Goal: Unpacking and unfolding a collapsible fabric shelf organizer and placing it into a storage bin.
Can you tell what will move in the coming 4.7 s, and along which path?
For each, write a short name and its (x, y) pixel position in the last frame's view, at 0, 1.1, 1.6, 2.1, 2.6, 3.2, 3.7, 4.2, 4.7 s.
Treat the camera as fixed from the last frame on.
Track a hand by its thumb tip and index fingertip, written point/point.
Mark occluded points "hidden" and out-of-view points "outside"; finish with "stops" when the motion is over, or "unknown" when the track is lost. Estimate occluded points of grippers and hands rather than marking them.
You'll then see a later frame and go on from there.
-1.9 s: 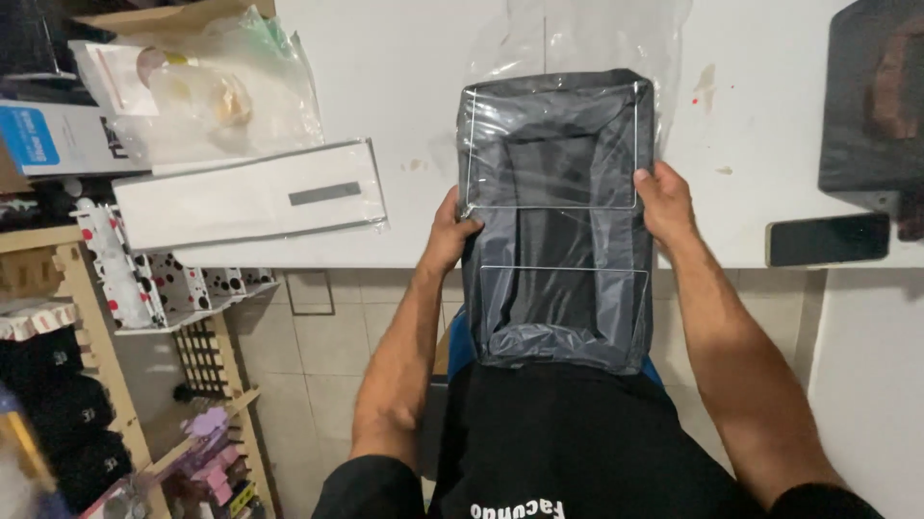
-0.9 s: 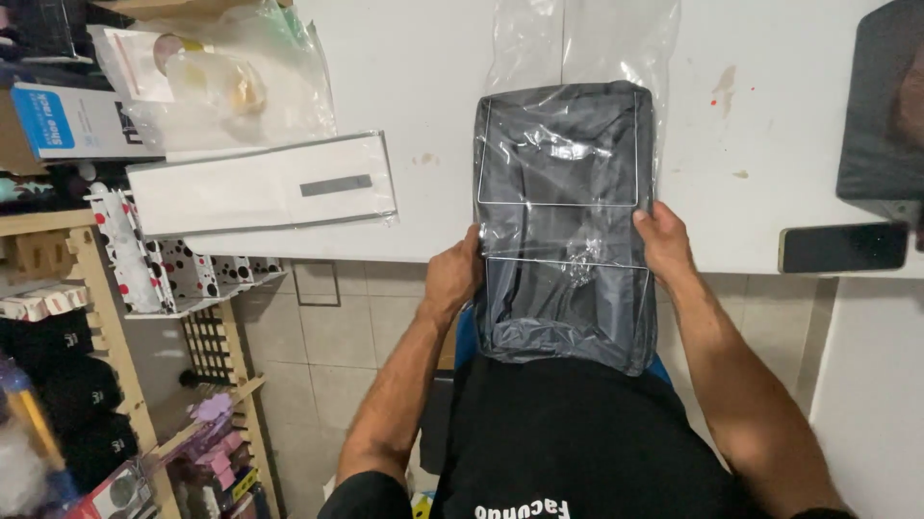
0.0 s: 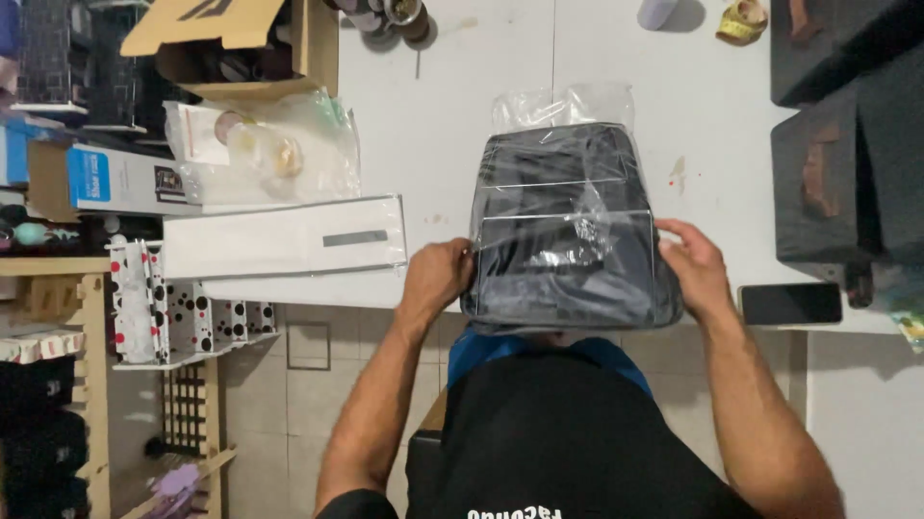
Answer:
folded dark gray fabric organizer: (566, 223) (513, 163) (532, 168) (498, 164) (468, 181) (462, 187) (455, 172) (435, 166) (412, 160)
clear plastic packaging bag: (564, 187) (514, 177) (531, 180) (497, 185) (468, 201) (462, 203) (455, 195) (435, 189) (412, 186)
left hand: (469, 261)/(468, 253) (372, 191)/(387, 155) (411, 197)/(407, 179) (382, 180)/(384, 163) (340, 191)/(337, 176) (369, 210)/(374, 186) (354, 190)/(349, 185) (321, 182)/(310, 181) (295, 176)/(282, 170)
right hand: (664, 246)/(660, 221) (638, 145)/(633, 136) (592, 174)/(608, 143) (602, 178)/(608, 172) (582, 187)/(600, 171) (547, 215)/(545, 192) (553, 184)/(547, 170) (545, 178)/(549, 179) (532, 179)/(534, 185)

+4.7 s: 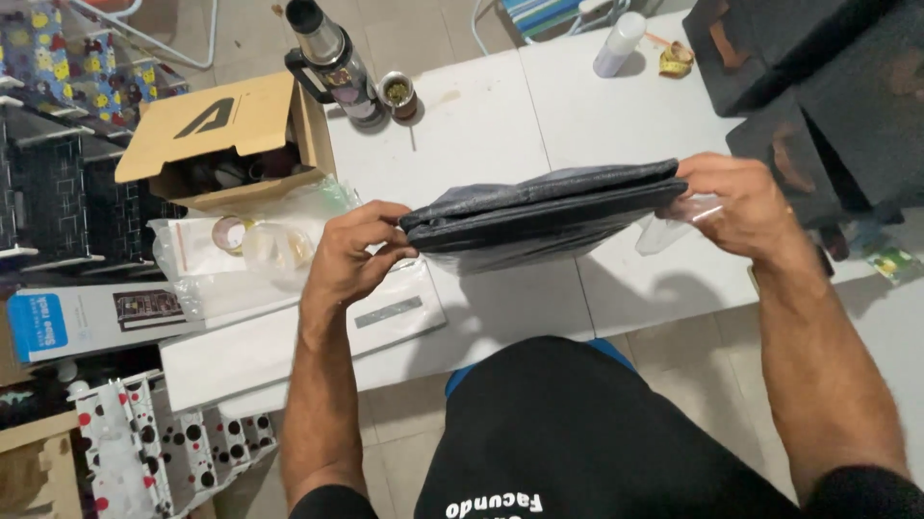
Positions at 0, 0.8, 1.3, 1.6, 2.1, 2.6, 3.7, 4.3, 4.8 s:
folded dark gray fabric organizer: (541, 215) (562, 335) (548, 262) (558, 228) (574, 213) (549, 195) (614, 218) (590, 228) (594, 238)
clear plastic packaging bag: (546, 238) (555, 312) (543, 239) (555, 176) (575, 156) (544, 164) (608, 264) (590, 273) (593, 278)
left hand: (418, 256)/(404, 253) (445, 330)/(446, 326) (441, 210)/(445, 203) (421, 196)/(428, 160) (440, 274)/(433, 218) (477, 290)/(465, 261) (560, 253)/(572, 244) (524, 269)/(531, 265) (502, 282)/(515, 281)
right hand: (659, 207)/(659, 212) (677, 294)/(662, 289) (602, 187)/(610, 182) (680, 160)/(667, 155) (708, 235)/(696, 199) (746, 274)/(685, 260) (656, 164)/(646, 141) (615, 186)/(602, 157) (623, 198)/(608, 175)

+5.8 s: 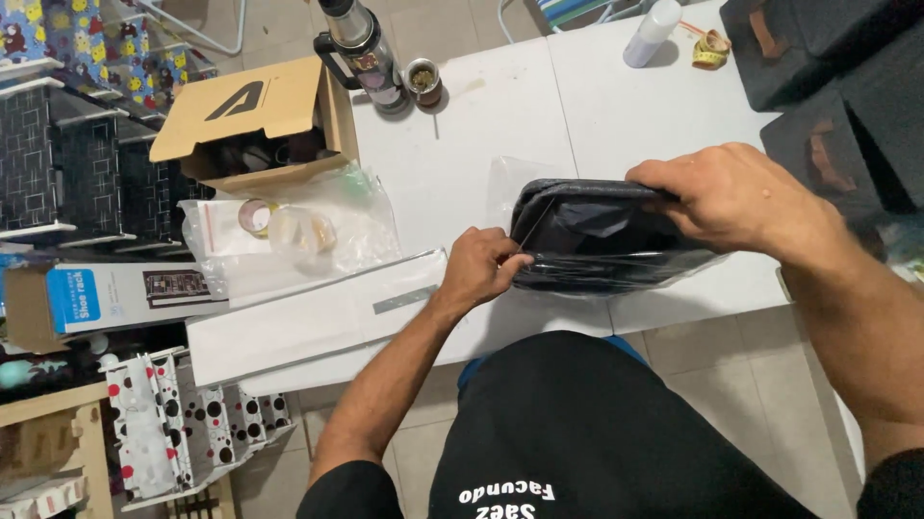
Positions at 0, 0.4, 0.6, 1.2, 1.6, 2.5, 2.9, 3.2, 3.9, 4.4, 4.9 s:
folded dark gray fabric organizer: (609, 235) (612, 228) (609, 238) (611, 239) (627, 230) (621, 212) (620, 213) (614, 218) (600, 220) (564, 236) (501, 246)
clear plastic packaging bag: (606, 265) (608, 261) (606, 269) (601, 262) (613, 240) (621, 209) (620, 213) (614, 220) (598, 221) (561, 238) (501, 246)
left hand: (532, 257)/(512, 261) (522, 257)/(513, 253) (527, 256)/(505, 262) (510, 239)/(519, 258) (528, 234)/(496, 210) (481, 181)/(488, 186) (487, 253)/(467, 167) (518, 216)/(503, 216) (550, 251)/(551, 226) (548, 281)/(479, 216) (449, 351)/(465, 345)
right hand: (654, 207)/(638, 189) (666, 199)/(654, 180) (674, 208)/(648, 189) (689, 226)/(651, 195) (642, 209)/(610, 201) (774, 164)/(762, 171) (687, 219)/(712, 183) (694, 216)/(723, 192) (633, 255)/(633, 192) (549, 235)/(587, 221) (540, 181)/(561, 191)

